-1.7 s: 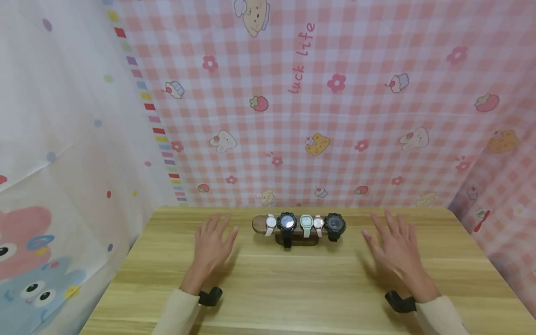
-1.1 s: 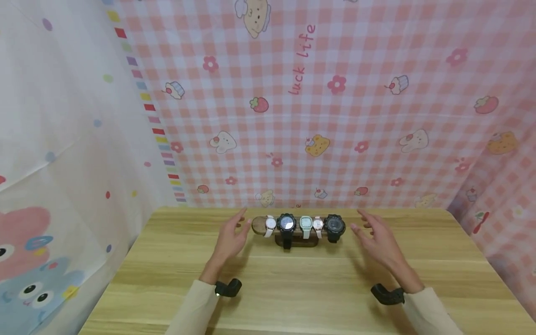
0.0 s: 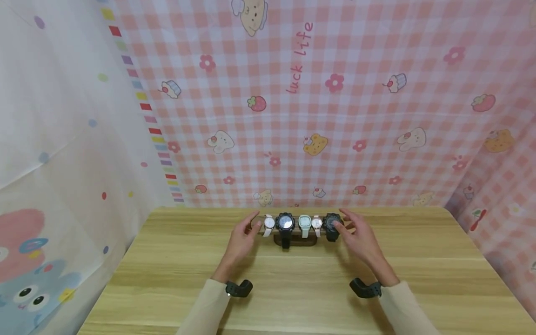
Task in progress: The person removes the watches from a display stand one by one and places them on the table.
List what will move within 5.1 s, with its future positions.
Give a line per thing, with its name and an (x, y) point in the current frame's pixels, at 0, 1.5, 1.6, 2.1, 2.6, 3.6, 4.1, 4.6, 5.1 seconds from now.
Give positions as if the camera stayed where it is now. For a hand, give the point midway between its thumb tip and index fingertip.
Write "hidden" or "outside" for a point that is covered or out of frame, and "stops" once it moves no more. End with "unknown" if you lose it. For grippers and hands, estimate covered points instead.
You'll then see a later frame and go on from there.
black watch with dark face: (332, 225) (337, 225) (338, 226) (340, 226) (343, 227) (353, 236) (353, 248) (351, 260) (351, 269)
right hand: (332, 213) (331, 219) (332, 219) (334, 220) (335, 222) (344, 229) (343, 241) (339, 252) (338, 261)

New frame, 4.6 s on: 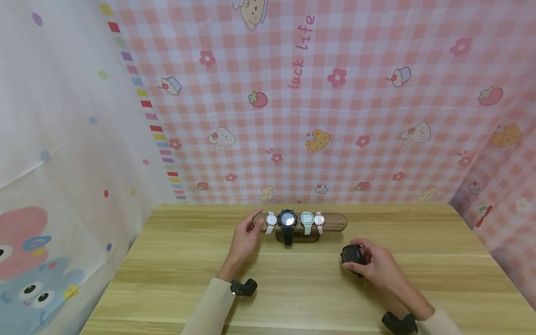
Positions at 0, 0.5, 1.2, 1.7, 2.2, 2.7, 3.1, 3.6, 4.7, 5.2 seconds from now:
right hand: (342, 249) (341, 258) (338, 260) (337, 260) (337, 259) (340, 250) (336, 231) (323, 219) (311, 216) (311, 217)

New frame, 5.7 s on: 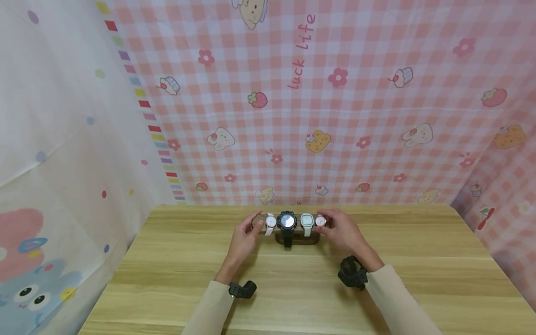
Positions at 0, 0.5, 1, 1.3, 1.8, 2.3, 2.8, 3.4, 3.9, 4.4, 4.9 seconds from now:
small pink and rose gold watch: (321, 221) (326, 222) (332, 222) (336, 222) (341, 222) (346, 222) (350, 222) (337, 229) (326, 246) (321, 256) (318, 264)
right hand: (313, 218) (319, 218) (324, 218) (327, 218) (332, 218) (337, 218) (340, 217) (328, 225) (317, 241) (313, 251) (311, 258)

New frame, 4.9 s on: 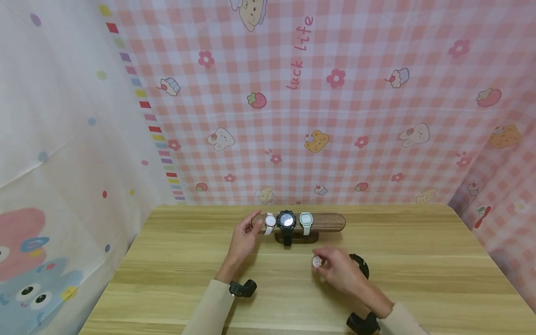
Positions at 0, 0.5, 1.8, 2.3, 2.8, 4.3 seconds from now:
small pink and rose gold watch: (317, 262) (316, 266) (314, 271) (320, 273) stops
right hand: (310, 256) (308, 260) (307, 271) (309, 252) (310, 235) (306, 218)

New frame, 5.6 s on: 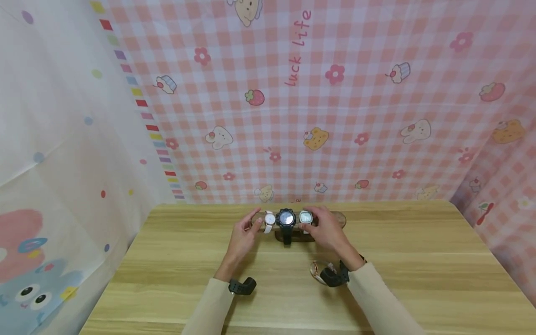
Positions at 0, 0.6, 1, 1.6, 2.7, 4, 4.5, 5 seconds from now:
mint green square watch: (306, 219) (305, 219) (307, 219) (309, 218) (319, 219) (341, 218) stops
right hand: (298, 214) (298, 215) (299, 214) (301, 214) (311, 215) (332, 214) (337, 213) (333, 212)

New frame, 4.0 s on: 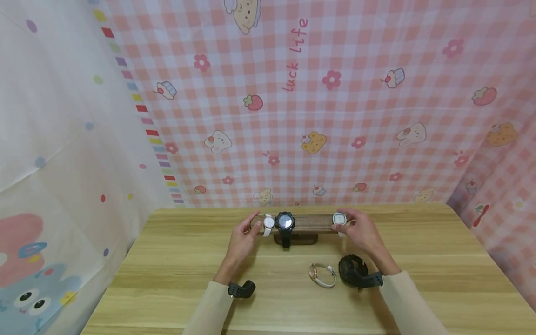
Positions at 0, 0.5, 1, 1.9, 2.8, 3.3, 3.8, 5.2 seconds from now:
mint green square watch: (339, 221) (345, 220) (341, 218) (316, 237) (292, 256) (287, 265) stops
right hand: (330, 217) (335, 216) (331, 215) (307, 233) (284, 254) (280, 259) (278, 260) (276, 263)

